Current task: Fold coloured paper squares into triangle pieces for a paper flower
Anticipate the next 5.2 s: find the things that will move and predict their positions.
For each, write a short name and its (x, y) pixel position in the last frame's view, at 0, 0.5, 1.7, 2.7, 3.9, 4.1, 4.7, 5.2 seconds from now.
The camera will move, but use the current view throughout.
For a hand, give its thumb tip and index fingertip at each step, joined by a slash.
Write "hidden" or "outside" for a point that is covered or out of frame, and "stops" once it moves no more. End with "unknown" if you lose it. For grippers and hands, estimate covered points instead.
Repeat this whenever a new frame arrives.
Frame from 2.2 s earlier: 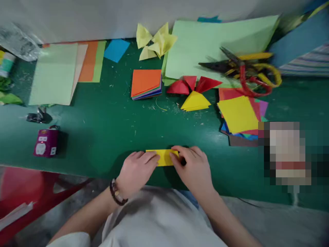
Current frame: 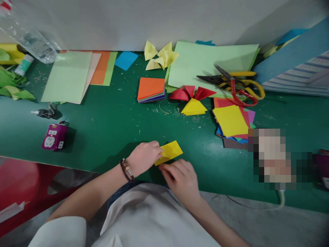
yellow paper square: (167, 153) (166, 153) (167, 152) (167, 151) (168, 152) (168, 152) (172, 153) (168, 144)
left hand: (161, 155)/(160, 156) (160, 155)/(160, 155) (159, 160)/(162, 153) (159, 159)/(162, 153) (157, 155)/(169, 152) (160, 157)/(169, 153) (162, 156)/(175, 152) (156, 152)/(164, 155)
right hand: (162, 167)/(161, 169) (157, 170)/(157, 174) (174, 160)/(171, 160) (177, 157)/(175, 157) (162, 162)/(163, 167) (160, 166)/(160, 171) (188, 155)/(184, 146) (186, 156)/(183, 149)

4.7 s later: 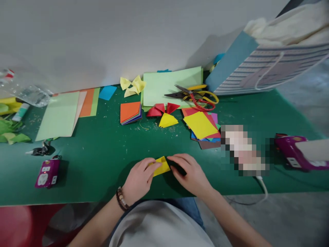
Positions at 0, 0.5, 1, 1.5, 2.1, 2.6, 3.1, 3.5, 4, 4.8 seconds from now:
yellow paper square: (159, 167) (154, 159) (151, 165) (163, 168) (162, 168) (159, 160) stops
left hand: (151, 172)/(161, 165) (144, 169)/(152, 170) (142, 174)/(151, 176) (162, 179)/(159, 175) (161, 189)/(162, 180) (162, 190)/(163, 175) (164, 188)/(164, 171) (166, 190)/(163, 172) (165, 188)/(163, 171) (157, 167)/(164, 162)
right hand: (174, 166)/(168, 158) (172, 167)/(167, 161) (171, 174)/(162, 175) (175, 171)/(172, 174) (174, 181)/(171, 180) (169, 171)/(171, 171) (165, 165)/(169, 166) (164, 164)/(170, 166) (164, 163)/(171, 166) (165, 164)/(168, 164)

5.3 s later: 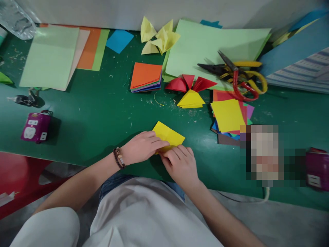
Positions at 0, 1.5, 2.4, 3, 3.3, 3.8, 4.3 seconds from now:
left hand: (160, 148)/(167, 145) (160, 154)/(163, 147) (156, 147)/(164, 146) (156, 151)/(161, 153) (152, 159)/(162, 152) (149, 152)/(160, 145) (153, 161)/(162, 154)
right hand: (162, 152)/(166, 160) (181, 157)/(177, 157) (155, 154)/(156, 159) (184, 149)/(174, 146) (185, 158)/(176, 154) (157, 148)/(164, 150) (176, 159)/(177, 158)

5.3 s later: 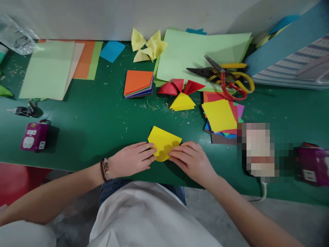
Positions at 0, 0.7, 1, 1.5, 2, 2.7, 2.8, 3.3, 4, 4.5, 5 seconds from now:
left hand: (150, 168)/(156, 160) (152, 172)/(161, 159) (152, 172)/(161, 158) (153, 171)/(161, 158) (150, 161)/(159, 160) (154, 161)/(157, 161) (154, 161)/(156, 161) (152, 163)/(161, 150) (151, 162)/(159, 160) stops
right hand: (170, 157)/(168, 155) (168, 148)/(170, 152) (169, 147)/(170, 152) (169, 147)/(170, 152) (169, 146)/(171, 153) (166, 155)/(169, 158) (165, 155)/(167, 160) (162, 156)/(164, 161) (169, 162)/(165, 159) (168, 158)/(166, 157) (183, 153)/(181, 151)

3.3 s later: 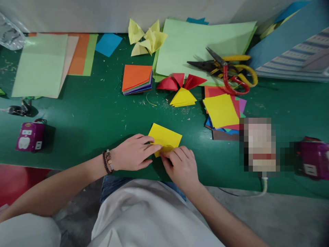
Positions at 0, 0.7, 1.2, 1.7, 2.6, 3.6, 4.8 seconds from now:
yellow paper square: (164, 140) (163, 140) (163, 139) (163, 140) (163, 140) (163, 140) (163, 152)
left hand: (152, 161)/(161, 148) (151, 160)/(159, 158) (152, 160)/(159, 158) (152, 160)/(159, 157) (152, 160)/(163, 148) (150, 163)/(155, 154) (149, 158)/(155, 153)
right hand: (162, 154)/(165, 159) (169, 159)/(165, 156) (169, 155)/(166, 155) (184, 151)/(182, 148) (158, 157)/(161, 162) (180, 149)/(171, 150) (178, 159)/(170, 154)

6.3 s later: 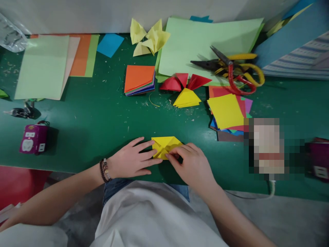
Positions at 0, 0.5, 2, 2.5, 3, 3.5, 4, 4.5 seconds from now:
left hand: (151, 173)/(162, 162) (152, 173)/(160, 160) (154, 158)/(166, 150) (156, 157)/(164, 152) (155, 157)/(164, 152) (160, 167)/(165, 155) stops
right hand: (168, 154)/(173, 159) (168, 151)/(173, 158) (156, 159)/(159, 164) (169, 176)/(162, 173) (168, 175)/(163, 173) (175, 168)/(171, 168) (182, 163)/(180, 164) (182, 161)/(182, 162)

